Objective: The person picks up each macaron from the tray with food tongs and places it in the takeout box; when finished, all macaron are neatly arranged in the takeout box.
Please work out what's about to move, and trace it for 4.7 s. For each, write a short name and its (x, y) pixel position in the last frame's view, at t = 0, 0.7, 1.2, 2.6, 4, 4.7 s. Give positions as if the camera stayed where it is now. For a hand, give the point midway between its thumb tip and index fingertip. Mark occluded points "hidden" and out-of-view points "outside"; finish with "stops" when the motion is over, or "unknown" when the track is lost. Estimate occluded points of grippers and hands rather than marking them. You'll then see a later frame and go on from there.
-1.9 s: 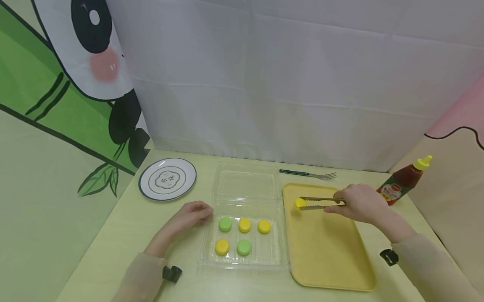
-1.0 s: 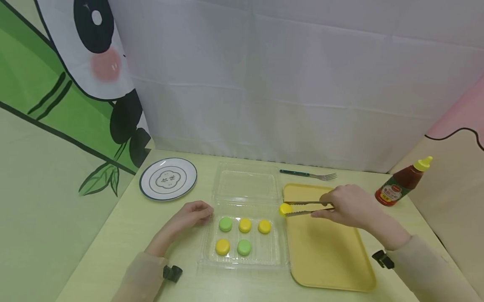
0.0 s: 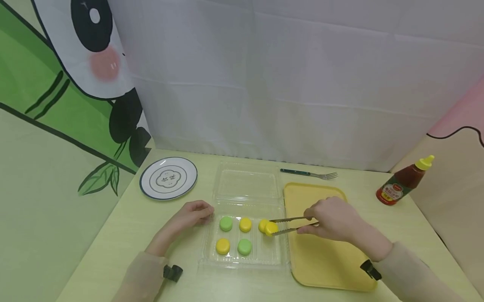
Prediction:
yellow macaron: (271, 229) (268, 239) (266, 245) stops
metal food tongs: (299, 223) (295, 232) (294, 236) (294, 238) (297, 228) (309, 212)
right hand: (298, 229) (295, 238) (292, 242) (293, 245) (290, 232) (302, 217)

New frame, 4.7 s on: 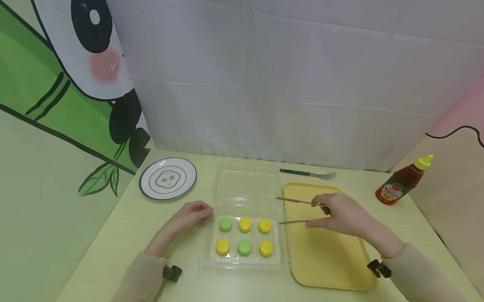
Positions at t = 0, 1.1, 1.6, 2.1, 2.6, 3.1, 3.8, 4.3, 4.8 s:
metal food tongs: (309, 211) (356, 191) (368, 204) (372, 219) (372, 227) stops
right hand: (301, 216) (346, 194) (356, 203) (360, 218) (361, 224) (361, 225) (362, 224) (360, 211) (339, 198)

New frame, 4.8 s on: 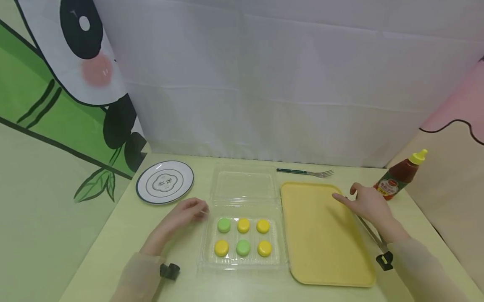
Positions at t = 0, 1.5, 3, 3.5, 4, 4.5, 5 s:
clear plastic takeout box with hinged lid: (244, 216) (244, 216) (244, 208) (244, 208) (243, 215) (244, 225) (244, 233)
left hand: (200, 205) (206, 182) (201, 174) (201, 170) (196, 173) (195, 192) (195, 222)
right hand: (335, 196) (273, 182) (274, 172) (277, 171) (281, 184) (284, 201) (286, 224)

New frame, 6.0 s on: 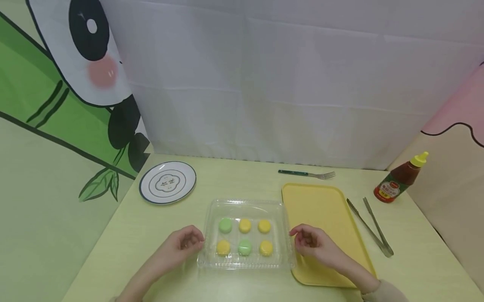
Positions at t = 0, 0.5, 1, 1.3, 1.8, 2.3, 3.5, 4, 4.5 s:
left hand: (198, 242) (195, 249) (194, 253) (195, 253) (197, 262) (197, 266) stops
right hand: (285, 240) (285, 248) (284, 249) (284, 249) (286, 252) (284, 265) stops

